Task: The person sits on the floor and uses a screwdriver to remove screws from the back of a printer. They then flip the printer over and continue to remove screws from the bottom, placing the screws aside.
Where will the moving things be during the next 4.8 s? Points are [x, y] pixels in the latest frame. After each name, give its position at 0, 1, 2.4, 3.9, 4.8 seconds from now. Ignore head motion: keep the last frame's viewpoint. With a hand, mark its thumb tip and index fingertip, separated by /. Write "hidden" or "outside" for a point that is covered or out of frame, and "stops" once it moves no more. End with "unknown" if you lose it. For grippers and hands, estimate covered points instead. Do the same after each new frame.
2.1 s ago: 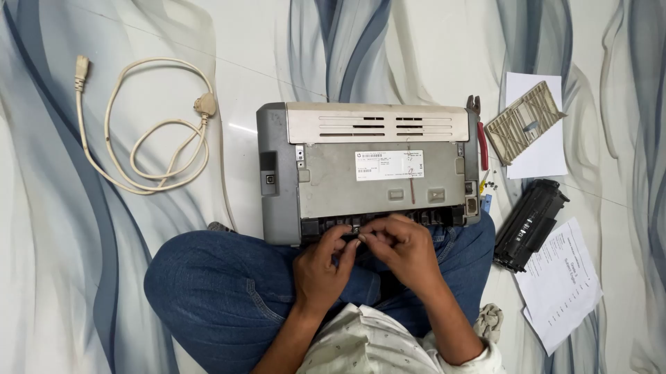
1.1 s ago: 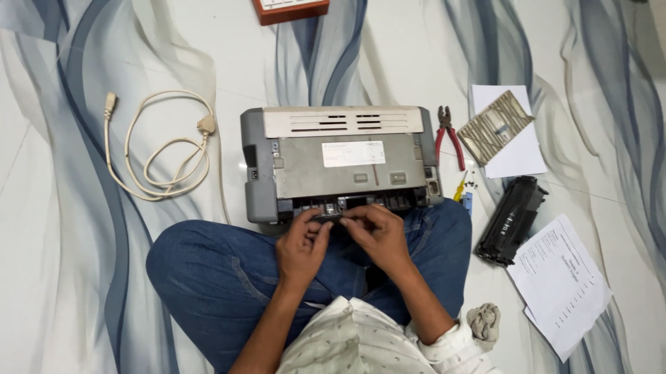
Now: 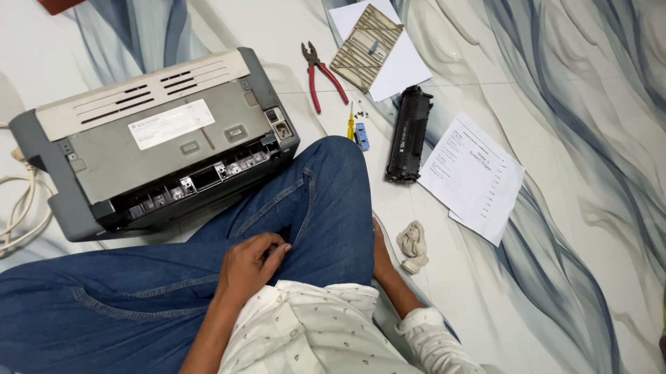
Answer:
black-handled screwdriver: hidden [356, 203] [198, 176] [179, 179] [174, 175]
left hand: [288, 248]/[283, 245] [359, 200]/[361, 196] [141, 126]/[104, 92] [142, 128]/[104, 93] [147, 127]/[110, 92]
right hand: [354, 233]/[361, 215] [365, 206]/[344, 201] [208, 187]/[198, 162] [194, 177]/[177, 159] [182, 182]/[167, 148]

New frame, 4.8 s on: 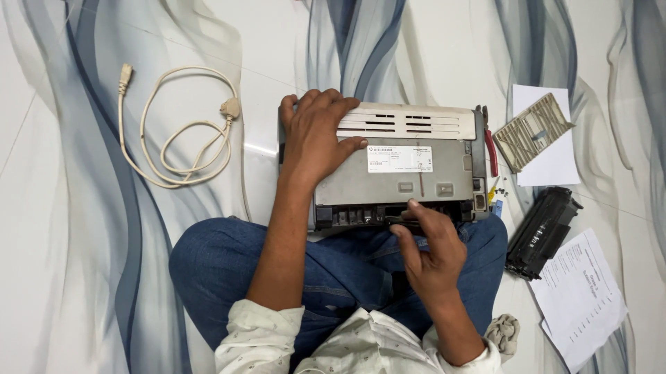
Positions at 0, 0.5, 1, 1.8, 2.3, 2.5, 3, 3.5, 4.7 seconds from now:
black-handled screwdriver: [401, 220] [399, 220] [399, 224] [408, 226] [404, 235] hidden hidden hidden hidden
left hand: [366, 148]/[355, 105] [366, 149]/[354, 106] [367, 149]/[356, 107] [366, 148]/[356, 107] [346, 130]/[327, 101] [347, 137]/[327, 111] stops
right hand: [396, 225]/[417, 198] [399, 223]/[416, 196] [394, 226]/[406, 198] [413, 233]/[428, 216] [431, 261]/[417, 230] [411, 251]/[431, 247] [403, 244]/[419, 237] [416, 242]/[406, 224] [408, 247]/[405, 235]

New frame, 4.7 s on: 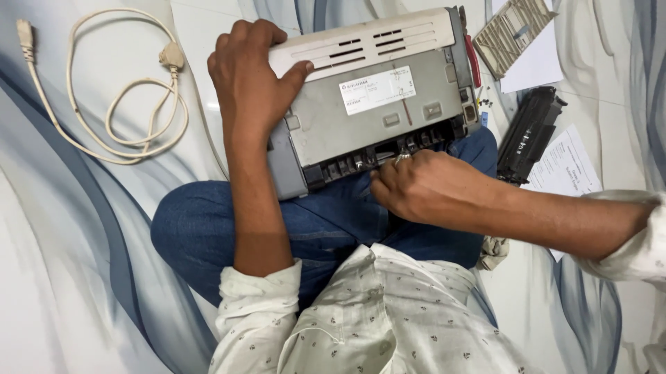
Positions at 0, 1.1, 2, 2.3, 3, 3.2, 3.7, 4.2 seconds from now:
right hand: [395, 185]/[390, 172] [394, 156]/[386, 151] [404, 169]/[391, 163] [401, 169]/[391, 166] [399, 169]/[389, 164] [398, 171]/[391, 167] [395, 172]/[390, 168] [379, 159]/[380, 157]

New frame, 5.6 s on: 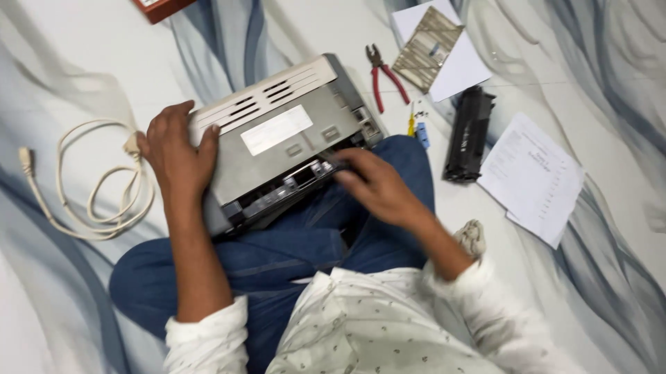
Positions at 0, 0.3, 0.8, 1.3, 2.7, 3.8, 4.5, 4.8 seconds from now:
grey and beige printer: [279, 143] [262, 148] [262, 148] [262, 148] [262, 148] [283, 145] [279, 150] [280, 151]
black-handled screwdriver: [338, 166] [452, 166] [439, 179] [442, 172] hidden hidden hidden hidden
small screw: hidden hidden hidden [419, 122] [375, 176] [230, 148] [193, 154] [191, 156]
left hand: [218, 131]/[193, 109] [361, 164]/[360, 157] [442, 167]/[435, 167] [438, 163]/[433, 164] [367, 184]/[372, 177] [168, 117]/[167, 107] [173, 118]/[190, 126] [173, 120]/[190, 127]
right hand: [346, 177]/[341, 159] [440, 175]/[438, 165] [419, 187]/[424, 179] [421, 122]/[423, 123] [380, 174]/[380, 168] [241, 148]/[236, 141] [208, 159]/[201, 151] [207, 161]/[202, 153]

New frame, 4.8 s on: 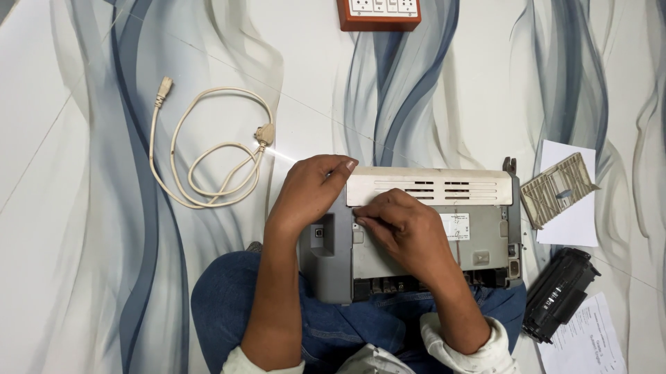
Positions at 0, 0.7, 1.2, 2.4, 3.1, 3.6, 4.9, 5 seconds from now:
grey and beige printer: [410, 233] [410, 232] [412, 232] [366, 196] [385, 210] [404, 224] stops
black-handled screwdriver: hidden hidden hidden hidden [544, 365] [500, 249] [369, 230] [367, 227]
small screw: [355, 213] [358, 212] [357, 213] [344, 216] stops
left hand: [351, 162]/[350, 167] [351, 161]/[350, 166] [353, 162]/[352, 166] [306, 163]/[316, 147] [322, 191]/[327, 154] [335, 211]/[341, 161] stops
right hand: [362, 222]/[361, 212] [366, 213]/[364, 205] [358, 215]/[371, 211] [485, 347]/[494, 343] [537, 347]/[535, 346] [498, 240]/[530, 209] [381, 224]/[384, 202] [368, 220]/[380, 193]

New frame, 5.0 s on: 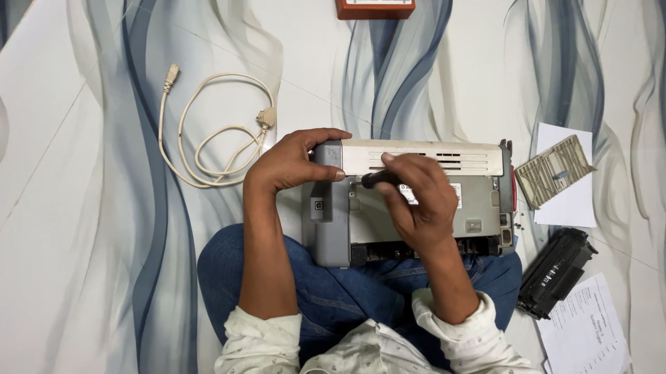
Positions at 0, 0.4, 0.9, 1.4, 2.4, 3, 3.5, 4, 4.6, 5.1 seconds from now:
grey and beige printer: [408, 202] [410, 202] [411, 202] [412, 205] [411, 208] [409, 214] [401, 211] [392, 205] [406, 198] [406, 198]
black-handled screwdriver: [379, 179] [378, 177] [375, 167] [376, 161] hidden hidden hidden [499, 225] [518, 239] [553, 278]
small screw: [352, 184] [352, 184] [355, 183] hidden hidden hidden hidden [335, 176] stops
left hand: [340, 183]/[350, 139] [343, 181]/[351, 139] [344, 173]/[354, 136] [343, 173]/[355, 136] [341, 118]/[359, 142] [333, 129]/[356, 145] [331, 129]/[348, 140] [348, 205]/[282, 147] [368, 206]/[342, 163] [547, 324]/[538, 316]
right hand: [378, 181]/[389, 153] [379, 179]/[379, 150] [366, 171]/[362, 139] [363, 167]/[365, 131] [377, 189]/[382, 183] [374, 191]/[386, 196] [371, 198]/[377, 190] [483, 220]/[488, 219] [522, 238]/[506, 230] [541, 266]/[541, 264]

